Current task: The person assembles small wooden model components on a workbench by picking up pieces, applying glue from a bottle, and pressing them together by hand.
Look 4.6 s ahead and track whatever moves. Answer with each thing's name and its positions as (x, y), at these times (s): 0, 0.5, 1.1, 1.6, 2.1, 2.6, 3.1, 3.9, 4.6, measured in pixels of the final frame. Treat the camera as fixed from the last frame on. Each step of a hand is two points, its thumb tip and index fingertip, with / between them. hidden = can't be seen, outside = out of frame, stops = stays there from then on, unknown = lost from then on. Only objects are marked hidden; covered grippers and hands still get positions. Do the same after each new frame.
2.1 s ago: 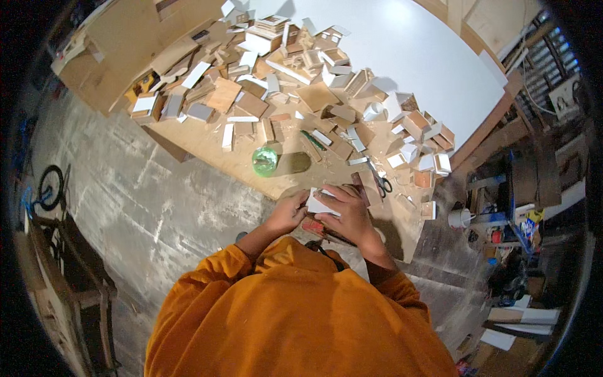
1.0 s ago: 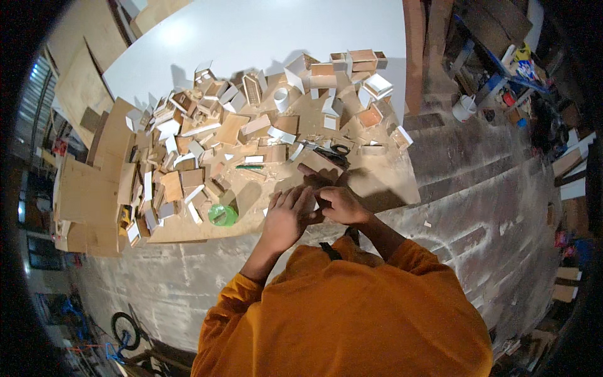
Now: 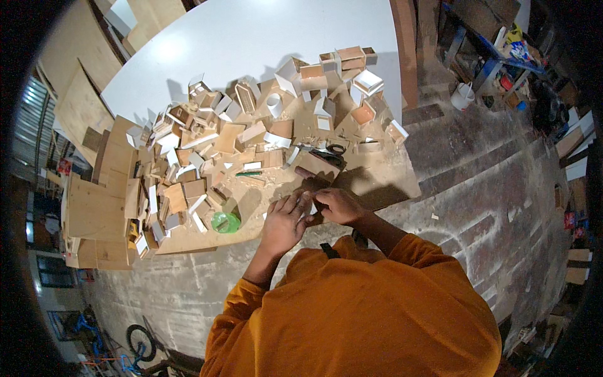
wooden model with white rectangular top: (303, 209) (306, 208) (306, 209) (293, 214) (291, 215) (292, 216) (291, 216) (289, 214) (295, 211)
left hand: (308, 219)/(306, 193) (307, 219)/(307, 193) (309, 219)/(307, 194) (269, 202)/(259, 180) (271, 210)/(271, 201) (274, 214)/(278, 212) (275, 214)/(278, 211) (261, 220)/(262, 211) (305, 221)/(313, 199)
right hand: (324, 209)/(324, 202) (323, 210)/(321, 201) (323, 210)/(321, 201) (318, 194)/(314, 184) (297, 193)/(298, 187) (300, 198)/(301, 197) (298, 197)/(299, 194) (319, 198)/(311, 185) (324, 207)/(310, 195)

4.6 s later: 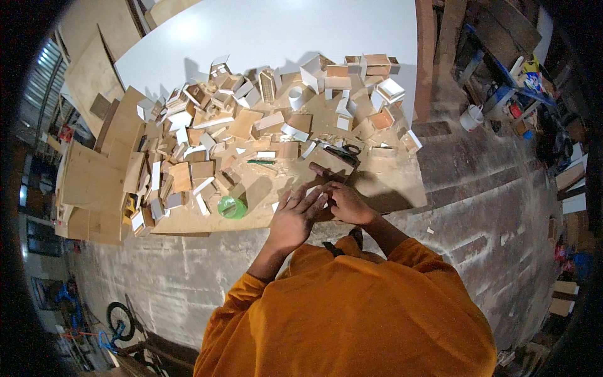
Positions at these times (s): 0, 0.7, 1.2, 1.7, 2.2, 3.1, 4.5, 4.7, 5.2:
left hand: (314, 215)/(325, 195) (312, 215)/(322, 194) (311, 212)/(318, 191) (311, 213)/(319, 193) (312, 213)/(319, 191) (313, 213)/(319, 192) (285, 227)/(276, 211) (288, 224)/(280, 209) (283, 224)/(281, 210)
right hand: (332, 205)/(321, 191) (334, 206)/(324, 193) (329, 207)/(321, 190) (330, 206)/(320, 191) (330, 206)/(319, 191) (326, 205)/(316, 192) (329, 206)/(329, 192) (330, 203)/(329, 190) (330, 204)/(333, 194)

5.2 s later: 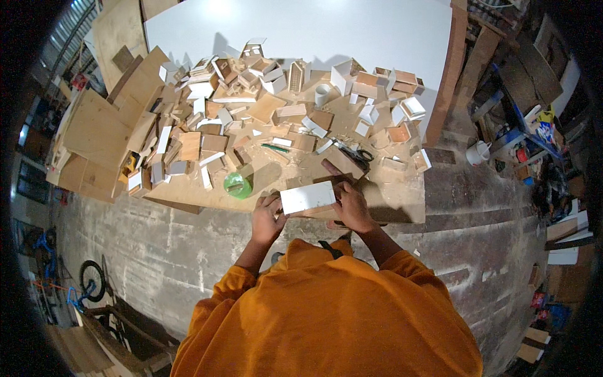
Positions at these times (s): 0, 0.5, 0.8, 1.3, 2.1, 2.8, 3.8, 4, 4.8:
wooden model with white rectangular top: (308, 199) (308, 199) (309, 198) (307, 198) (305, 191) (296, 182) (289, 148) stops
left hand: (284, 213)/(284, 200) (284, 215)/(284, 199) (286, 215)/(284, 199) (269, 209)/(284, 218) (279, 209)/(284, 209) (263, 202)/(270, 200) (255, 145)/(282, 136) (259, 144)/(283, 138) (262, 144)/(289, 135)
right hand: (332, 204)/(338, 194) (336, 204)/(335, 193) (334, 203)/(336, 190) (338, 204)/(332, 185) (337, 200)/(331, 184) (338, 201)/(330, 177) (302, 193)/(309, 181) (298, 190)/(303, 179) (298, 188)/(307, 180)

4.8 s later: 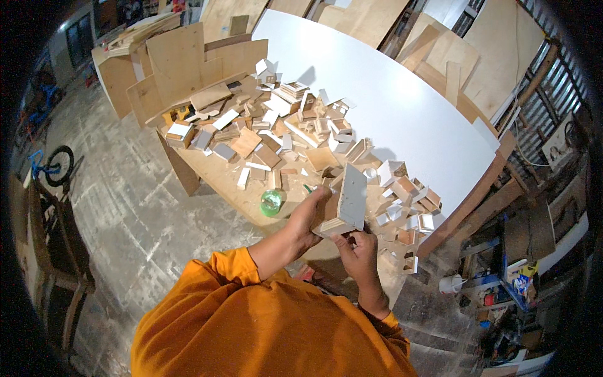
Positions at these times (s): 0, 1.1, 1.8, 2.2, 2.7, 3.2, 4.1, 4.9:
wooden model with white rectangular top: (343, 201) (346, 225) (324, 228) (334, 236) (354, 262) (386, 290) (397, 295) (395, 295)
left hand: (322, 187)/(341, 192) (326, 204)/(347, 211) (313, 217)/(333, 218) (316, 223)/(331, 224) (332, 255)/(336, 253) (322, 253)/(327, 251) (321, 257)/(325, 255) (330, 265)/(334, 262)
right hand: (333, 234)/(339, 232) (360, 226)/(368, 209) (356, 234)/(355, 214) (348, 242)/(348, 228) (345, 272)/(341, 269) (384, 300)/(378, 297) (389, 304)/(389, 301) (386, 305)/(387, 301)

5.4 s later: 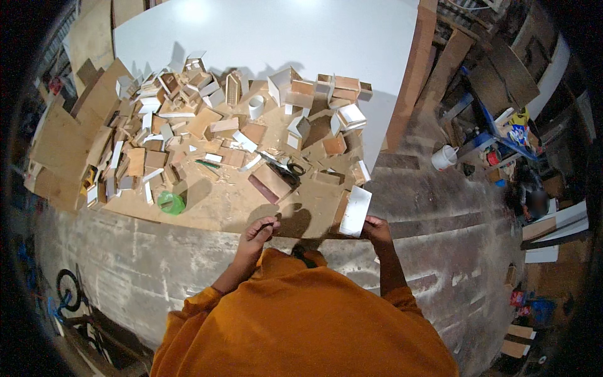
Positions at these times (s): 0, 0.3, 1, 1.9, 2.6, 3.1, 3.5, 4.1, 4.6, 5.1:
small wooden block with white face: (171, 175) (171, 175) (171, 175) (171, 175) (203, 161) (143, 228) (130, 230) (122, 231) (148, 251) (165, 240)
left hand: (269, 226)/(274, 220) (272, 229)/(278, 225) (225, 245)/(230, 239) (159, 237)/(163, 232) (128, 200)/(132, 196) (152, 232)/(163, 219) (144, 239)/(148, 228) (136, 238)/(137, 221) (158, 252)/(166, 239) (172, 240)/(178, 226)
right hand: (360, 221)/(356, 219) (384, 212)/(378, 211) (254, 233)/(247, 221) (194, 166)/(197, 156) (211, 162)/(214, 151) (155, 234)/(160, 218) (140, 240)/(139, 228) (137, 238)/(134, 225) (181, 256)/(181, 248) (334, 236)/(362, 240)

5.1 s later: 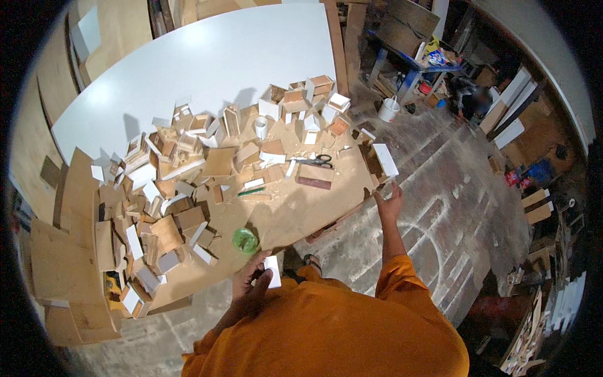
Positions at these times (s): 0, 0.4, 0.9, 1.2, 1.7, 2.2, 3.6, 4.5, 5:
wooden model with white rectangular top: (382, 163) (381, 164) (373, 173) (353, 194) (320, 214) (310, 210) (312, 207) (314, 208) (307, 208)
small wooden block with white face: (271, 271) (295, 250) (295, 248) (300, 244) (285, 240) (278, 240) (299, 196) (303, 197) (280, 209)
left hand: (269, 272)/(267, 255) (291, 254)/(290, 234) (290, 254)/(290, 235) (296, 251)/(294, 231) (287, 248)/(280, 232) (282, 245)/(276, 235) (301, 206)/(290, 193) (301, 208)/(296, 197) (284, 216)/(281, 207)
right hand: (373, 193)/(392, 184) (368, 189)/(389, 182) (368, 200)/(390, 183) (359, 220)/(362, 200) (337, 232)/(333, 214) (329, 228)/(324, 207) (324, 222)/(319, 199) stops

